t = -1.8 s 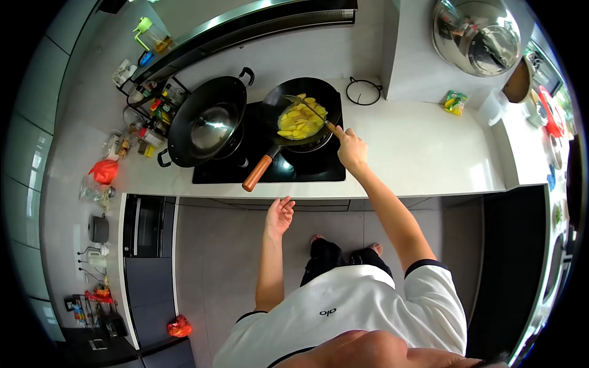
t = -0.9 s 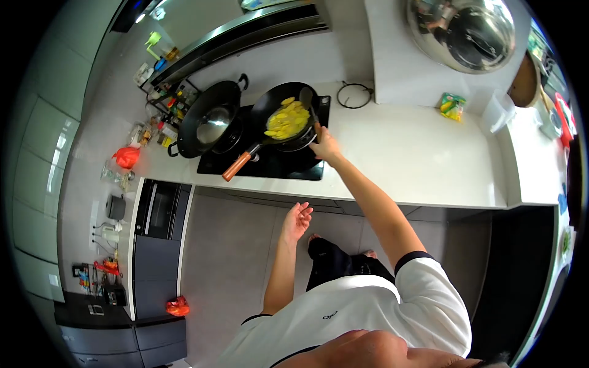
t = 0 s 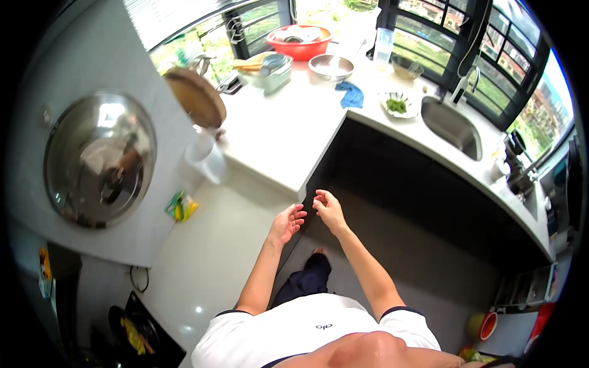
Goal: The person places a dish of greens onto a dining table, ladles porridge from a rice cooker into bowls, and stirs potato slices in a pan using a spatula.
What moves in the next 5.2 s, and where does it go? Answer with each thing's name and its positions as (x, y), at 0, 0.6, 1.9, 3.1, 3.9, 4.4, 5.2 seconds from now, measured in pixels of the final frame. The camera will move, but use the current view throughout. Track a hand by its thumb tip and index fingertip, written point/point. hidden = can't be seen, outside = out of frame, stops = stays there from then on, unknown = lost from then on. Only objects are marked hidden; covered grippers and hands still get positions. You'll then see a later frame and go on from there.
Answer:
white ribbed bowl: hidden (324, 25) (315, 26) (301, 43) (301, 43) (301, 43) hidden
white bowl with dark rim: hidden hidden (322, 33) (319, 32) (314, 34) (311, 36) (310, 36)
left hand: (292, 203)/(301, 204) (324, 94)/(329, 97) (311, 30)/(312, 33) (317, 31)/(317, 33) (321, 33)/(321, 30) (321, 35)/(321, 35) (319, 38)/(318, 41)
right hand: (314, 199)/(316, 190) (357, 87)/(355, 85) (334, 47)/(331, 46) (309, 32)/(310, 33) (313, 39)/(315, 40) (309, 43)/(311, 45) (307, 32)/(306, 33)

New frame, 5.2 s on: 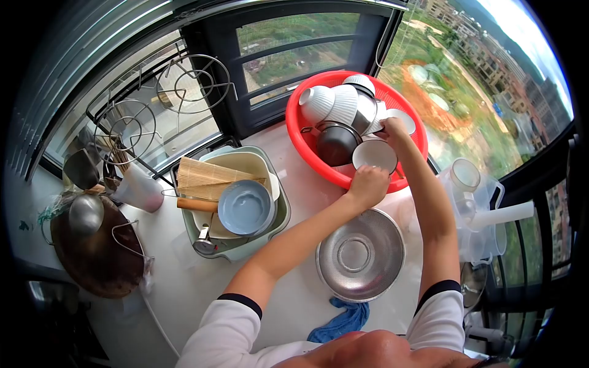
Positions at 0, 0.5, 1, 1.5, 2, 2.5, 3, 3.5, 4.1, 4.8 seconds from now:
empty square white plate with dark stripes: (378, 120) (394, 115) (448, 176) outside outside outside (113, 352) (103, 353) stops
white bowl with dark rim: (375, 156) (376, 158) (377, 173) (377, 173) hidden hidden hidden hidden hidden hidden
left hand: (388, 179)/(383, 180) (388, 180)/(384, 178) (367, 253)/(372, 235) outside outside outside (123, 359)/(121, 357) (107, 365)/(108, 361) unknown
right hand: (381, 120)/(378, 119) (418, 110)/(415, 110) (485, 204)/(480, 201) outside outside outside (115, 342)/(117, 340) (97, 355)/(97, 350) (88, 359)/(81, 351) (88, 362)/(83, 354)

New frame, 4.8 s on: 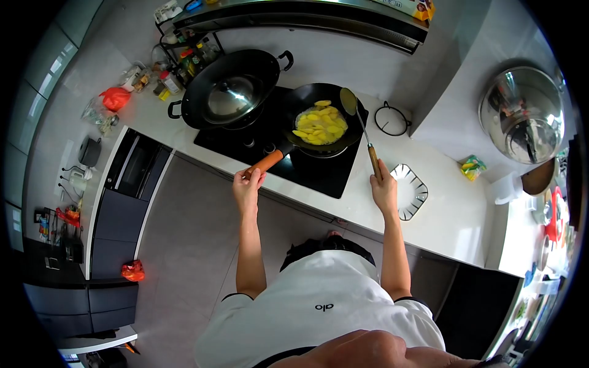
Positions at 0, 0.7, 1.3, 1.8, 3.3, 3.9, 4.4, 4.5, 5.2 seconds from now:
metal spatula with wooden handle: (365, 134) (359, 131) (335, 144) (354, 120) (353, 118) (354, 137) (365, 131) (366, 131) (341, 140)
left hand: (257, 169)/(253, 170) (291, 189)/(292, 186) (292, 189)/(293, 186) (292, 190)/(293, 187) (292, 191)/(293, 188) (276, 181)/(276, 190) stops
right hand: (375, 177)/(381, 161) (370, 164)/(373, 149) (347, 168)/(347, 155) (365, 155)/(367, 136) (365, 151)/(366, 134) (369, 170)/(370, 152) (376, 176)/(381, 157) (377, 178)/(383, 160) (357, 182)/(359, 163)

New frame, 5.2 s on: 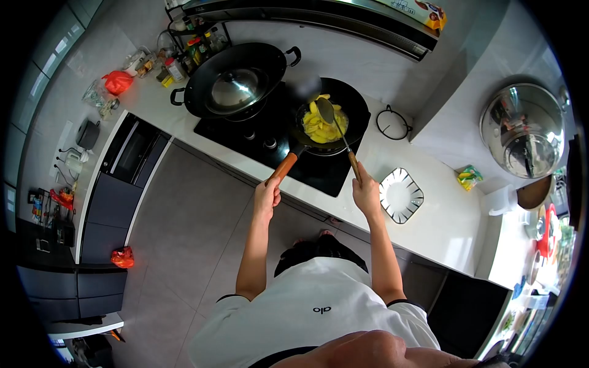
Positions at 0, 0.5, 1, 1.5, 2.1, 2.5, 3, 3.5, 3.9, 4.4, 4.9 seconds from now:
metal spatula with wooden handle: (343, 139) (324, 138) (341, 133) (346, 135) (360, 129) (349, 138) (352, 143) (339, 127) (336, 144) (347, 137) (335, 137)
right hand: (356, 181)/(360, 162) (332, 177)/(335, 151) (351, 175)/(355, 156) (362, 174)/(363, 153) (369, 167)/(372, 147) (374, 183)/(373, 162) (388, 177)/(372, 156) (367, 158)/(353, 136) (358, 177)/(354, 158) (364, 177)/(361, 157) (349, 175)/(351, 156)

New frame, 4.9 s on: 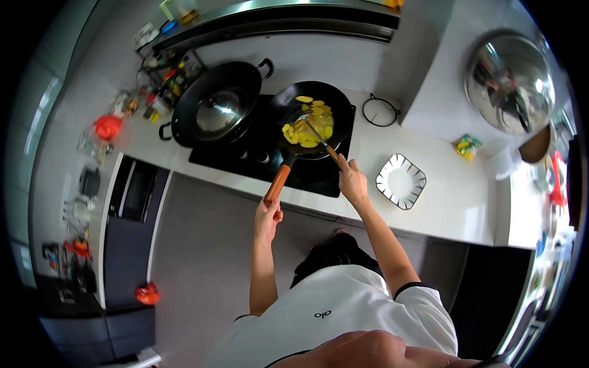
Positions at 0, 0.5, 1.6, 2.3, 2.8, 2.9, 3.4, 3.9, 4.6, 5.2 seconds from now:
metal spatula with wooden handle: (321, 140) (340, 152) hidden hidden hidden hidden hidden hidden hidden hidden
black wooden-handled frying pan with potato slices: (310, 120) (355, 135) hidden hidden hidden hidden hidden hidden hidden hidden
square striped dish of greens: hidden (539, 280) (539, 280) (541, 288) hidden hidden outside outside outside hidden
left hand: (277, 199)/(277, 197) (345, 212)/(346, 206) (537, 276)/(535, 276) (548, 269)/(546, 270) unknown
right hand: (343, 173)/(341, 155) (396, 209)/(411, 191) (522, 311)/(523, 312) (533, 304)/(533, 302) unknown

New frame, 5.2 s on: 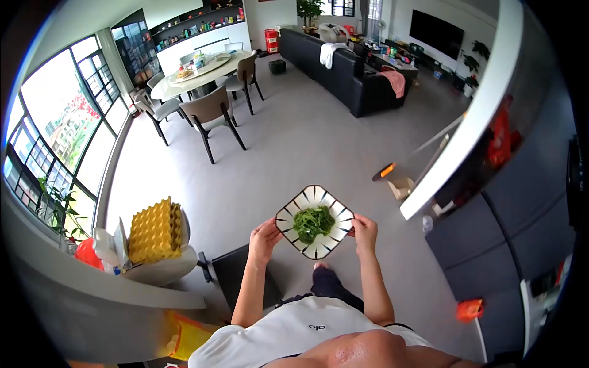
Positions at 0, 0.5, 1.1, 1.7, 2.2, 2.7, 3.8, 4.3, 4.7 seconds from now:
square striped dish of greens: (315, 222) (268, 120) (259, 73) (233, 60) (220, 57) (209, 63) (206, 68) (206, 68) hidden
left hand: (270, 223)/(278, 220) (240, 127)/(245, 127) (241, 75)/(244, 75) (219, 63)/(221, 64) (210, 57)/(211, 58) (202, 64)/(201, 66) (213, 55)/(214, 53) (248, 36)/(251, 35) (295, 39)/(298, 39)
right hand: (354, 222)/(350, 217) (294, 115)/(291, 115) (276, 71)/(275, 71) (243, 55)/(242, 56) (230, 53)/(229, 54) (215, 57)/(215, 58) (236, 46)/(236, 45) (271, 38)/(273, 38) (306, 47)/(310, 48)

